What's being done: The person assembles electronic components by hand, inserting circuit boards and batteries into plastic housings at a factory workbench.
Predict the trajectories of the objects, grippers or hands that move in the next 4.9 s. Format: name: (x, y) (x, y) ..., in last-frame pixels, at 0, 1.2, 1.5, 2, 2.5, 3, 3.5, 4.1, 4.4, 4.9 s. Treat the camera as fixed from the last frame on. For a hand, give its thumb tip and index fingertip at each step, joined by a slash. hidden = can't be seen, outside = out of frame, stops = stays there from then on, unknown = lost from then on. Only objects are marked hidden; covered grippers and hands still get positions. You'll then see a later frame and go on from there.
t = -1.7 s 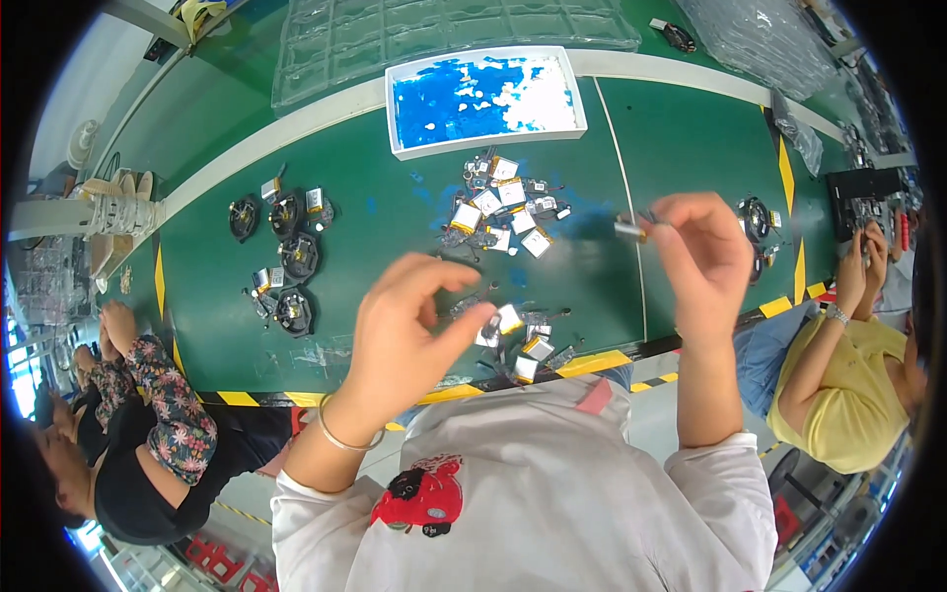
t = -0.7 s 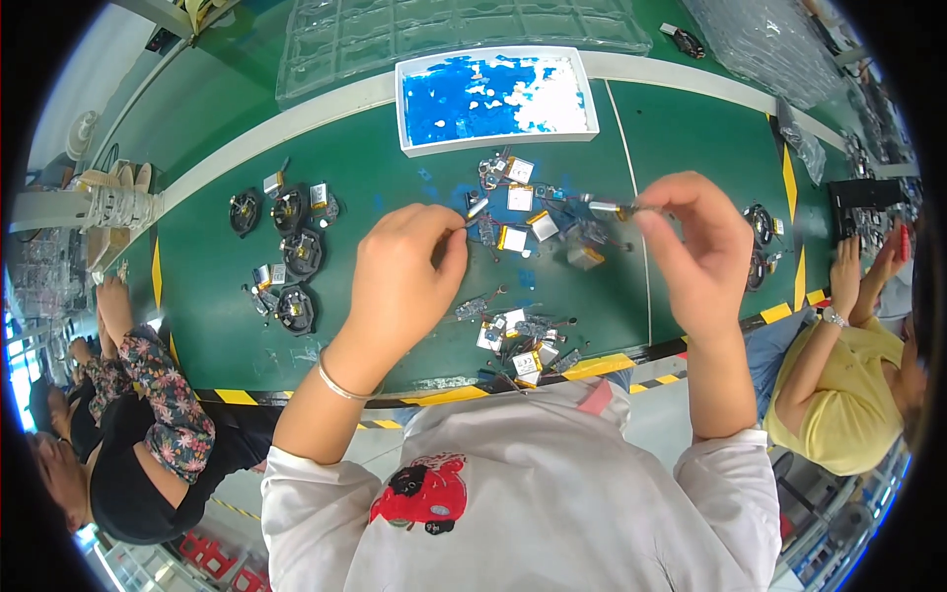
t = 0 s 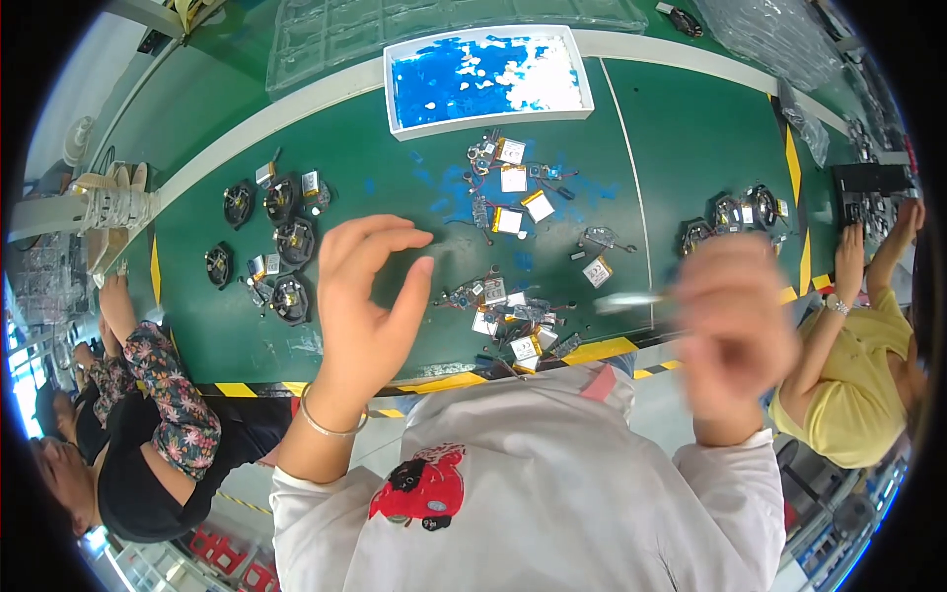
black round plastic housing: (219, 266) (219, 266) (219, 266) (219, 266) (219, 266) (219, 266) (219, 266) (219, 266) (224, 263) (254, 282)
battery with wired circuit board: (539, 206) (539, 208) (550, 166) (560, 316) (560, 316) (560, 316) hidden hidden hidden hidden
battery with wired circuit board: (507, 221) (492, 271) (478, 278) (478, 278) (478, 278) (478, 278) (478, 278) hidden hidden hidden
battery with wired circuit board: (509, 149) (509, 149) (509, 149) (519, 149) (435, 241) (360, 242) (260, 306) hidden hidden hidden
battery with wired circuit board: (513, 179) (513, 179) (513, 179) (513, 179) (440, 251) (441, 208) hidden hidden hidden hidden
left hand: (422, 262)/(421, 237) (442, 311)/(463, 276) (433, 255)/(447, 220) (487, 166)/(482, 149) (391, 248)/(382, 243) (312, 246)/(314, 248) (265, 318)/(260, 306) (292, 299)/(269, 281) (233, 281)/(214, 260) (269, 287)/(243, 260)
right hand: (651, 326)/(667, 303) (566, 182)/(560, 166) (590, 184)/(593, 174) (628, 279)/(633, 273) (600, 180)/(600, 173) (422, 253)/(415, 242) (548, 278)/(534, 240) (571, 247)/(562, 225) (498, 299)/(480, 267) (454, 287)/(440, 281)

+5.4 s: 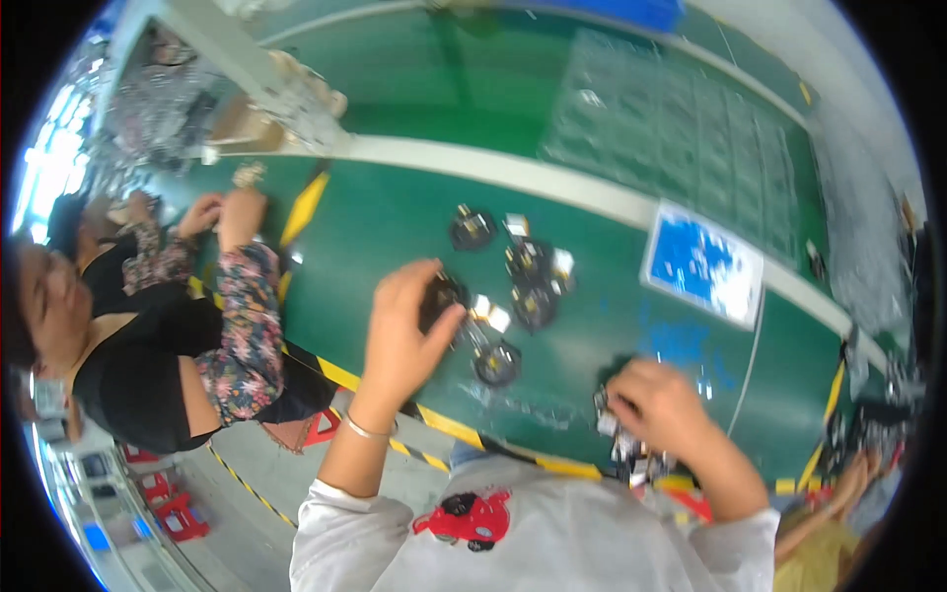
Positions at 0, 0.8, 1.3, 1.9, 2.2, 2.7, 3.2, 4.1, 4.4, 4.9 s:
battery with wired circuit board: hidden (675, 361) (667, 363) hidden hidden hidden (672, 399) hidden hidden hidden
left hand: (457, 310)/(440, 265) (666, 374)/(665, 374) (663, 376)/(642, 381) (659, 385)/(644, 381) (662, 387)/(645, 382) (649, 393)/(628, 392) (663, 426)/(651, 427) (702, 379)/(693, 377) stops
right hand: (618, 403)/(621, 393) (669, 393)/(676, 382) (678, 370)/(675, 350) (671, 370)/(677, 356) (670, 362)/(675, 355) (683, 338)/(679, 341) (678, 374)/(677, 376) (708, 367)/(709, 361) stops

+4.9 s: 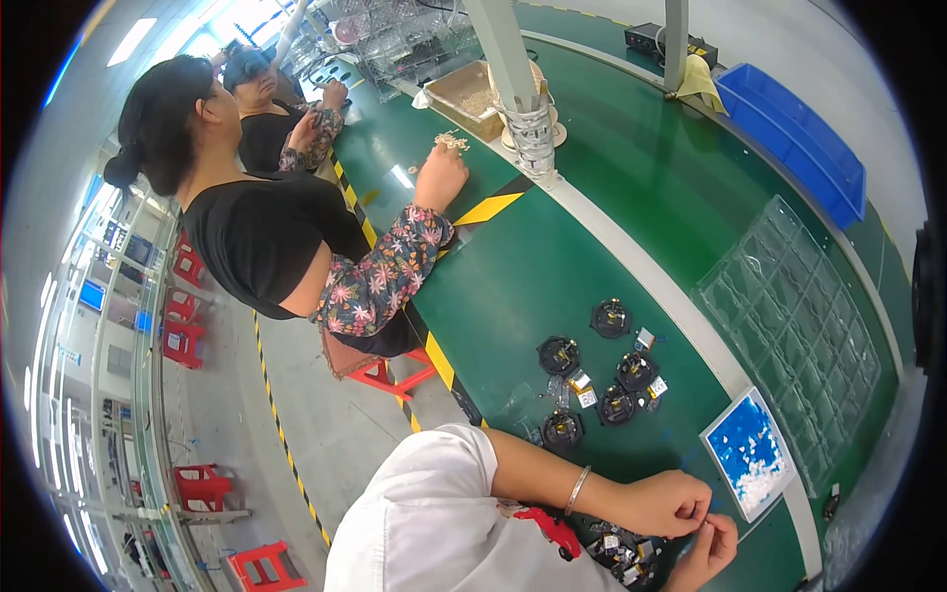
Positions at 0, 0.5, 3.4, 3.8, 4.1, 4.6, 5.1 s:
battery with wired circuit board: hidden (690, 539) (669, 518) (656, 528) (645, 526) (642, 517) (659, 520)
left hand: (693, 524)/(687, 518) (694, 522)/(683, 525) (665, 504)/(670, 505) (645, 521)/(649, 523) (632, 521)/(650, 515) (575, 468)/(596, 449) (553, 437)/(560, 399)
right hand: (701, 523)/(706, 518) (698, 532)/(698, 529) (677, 502)/(686, 490) (684, 517)/(688, 519) (754, 489)/(757, 482) (664, 526)/(667, 523) (680, 514)/(687, 516)

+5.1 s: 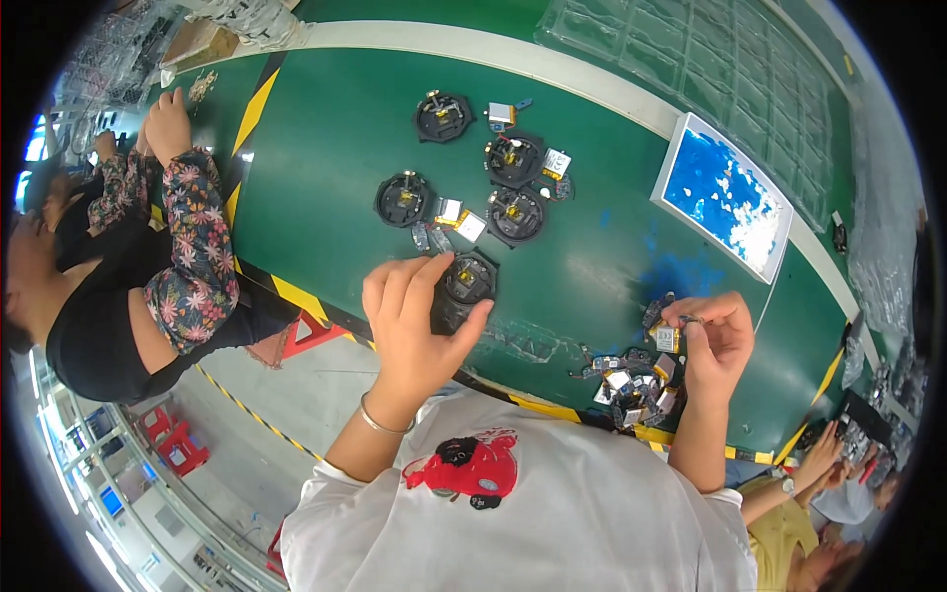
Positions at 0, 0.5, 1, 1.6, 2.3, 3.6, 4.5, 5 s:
black round plastic housing: (469, 278) (469, 278) (469, 278) (485, 285) (701, 288) (603, 265) (576, 266) (576, 266)
battery with wired circuit board: (666, 337) (661, 331) (658, 328) (686, 320) (737, 332) (630, 298) (570, 302) (570, 302)
battery with wired circuit board: hidden hidden hidden (659, 331) (659, 331) (663, 329) (736, 290) (736, 290)
left hand: (476, 302)/(450, 255) (440, 288)/(427, 251) (430, 266)/(439, 230) (492, 286)/(482, 270) (692, 287)/(713, 254) (617, 260)/(621, 250) (585, 367)/(609, 349) (604, 365)/(621, 351)
right hand: (688, 319)/(699, 318) (680, 333)/(689, 326) (674, 331)/(685, 322) (699, 321)/(709, 303) (715, 321)/(730, 309) (676, 332)/(678, 305) (648, 367)/(655, 357) (734, 354)/(735, 324)

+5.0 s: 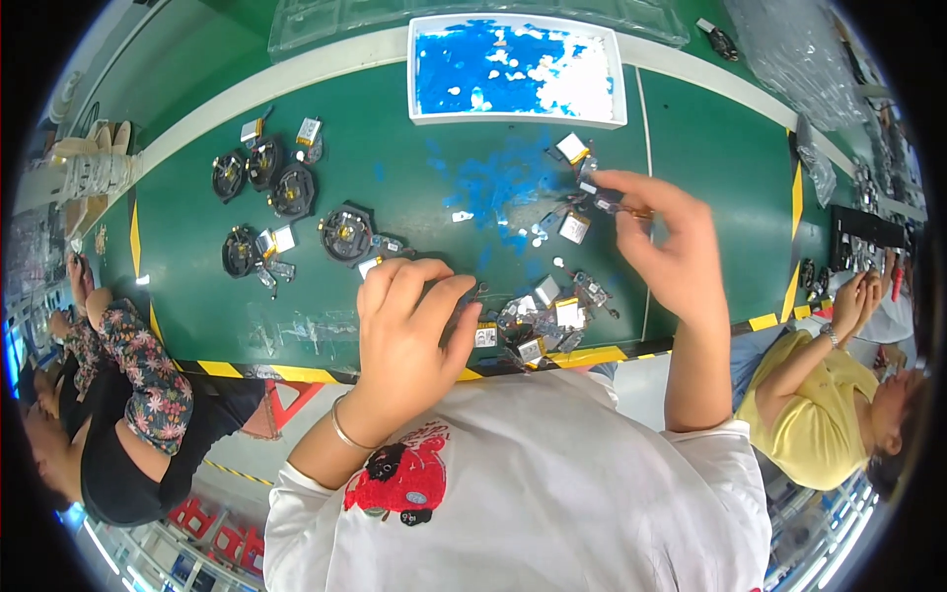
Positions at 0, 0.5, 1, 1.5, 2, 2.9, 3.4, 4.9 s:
battery with wired circuit board: (627, 210) (638, 197) (631, 190) stops
battery with wired circuit board: (567, 312) (567, 312) (602, 281) (598, 206) (598, 206) (598, 206) (598, 206) hidden
battery with wired circuit board: (484, 336) (484, 335) (473, 333) (469, 332) (458, 329) (527, 206) stops
battery with wired circuit board: hidden hidden (569, 313) (573, 294) (598, 246) (598, 246) (598, 246) hidden
left hand: (464, 309)/(467, 286) (422, 329)/(426, 305) (432, 328)/(436, 303) (437, 319)/(440, 300) (428, 318)/(428, 302) (473, 259)/(487, 228) (474, 330)/(486, 306) (328, 248)/(312, 204)
right hand: (627, 223)/(605, 188) (653, 231)/(655, 207) (623, 282)/(625, 265) (617, 297)/(603, 273) (634, 269)/(630, 237) (597, 354)/(585, 327) (627, 310)/(606, 278) (502, 285)/(486, 261)

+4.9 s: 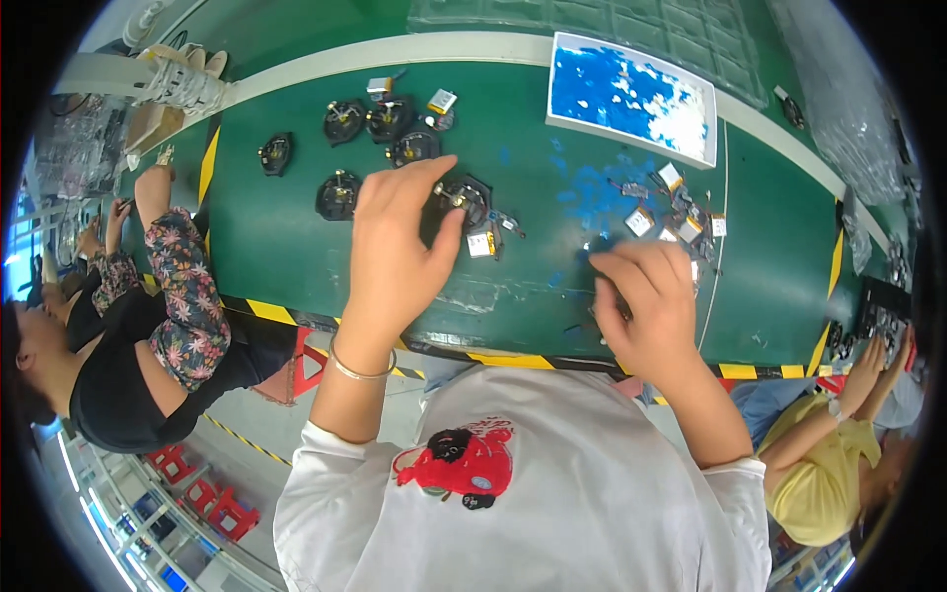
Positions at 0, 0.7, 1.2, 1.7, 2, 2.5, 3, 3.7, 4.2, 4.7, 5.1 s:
black round plastic housing: (465, 201) (499, 224) (538, 212) (548, 213) (544, 215) (549, 211) (553, 199) (553, 212) (554, 205) (547, 202) (548, 193)
battery with wired circuit board: (484, 241) (541, 243) (585, 226) (596, 223) (600, 217) (610, 220) (605, 217) (613, 215) (621, 212) (607, 215) (599, 198)
left hand: (449, 213)/(449, 167) (501, 214)/(504, 193) (536, 204)/(549, 172) (550, 209)/(564, 175) (552, 204)/(562, 181) (552, 212)/(564, 178) (562, 203)/(570, 179) (559, 201)/(572, 174) (556, 206)/(570, 179) (562, 196)/(569, 178) (553, 177)/(565, 174)
right hand: (604, 286)/(599, 260) (558, 238)/(554, 224) (588, 230)/(590, 213) (589, 224)/(593, 205) (593, 222)/(593, 201) (591, 223)/(595, 207) (587, 212)/(591, 199) (590, 210)/(595, 196) (590, 214)/(597, 199) (584, 208)/(591, 196) (593, 209)/(593, 182)

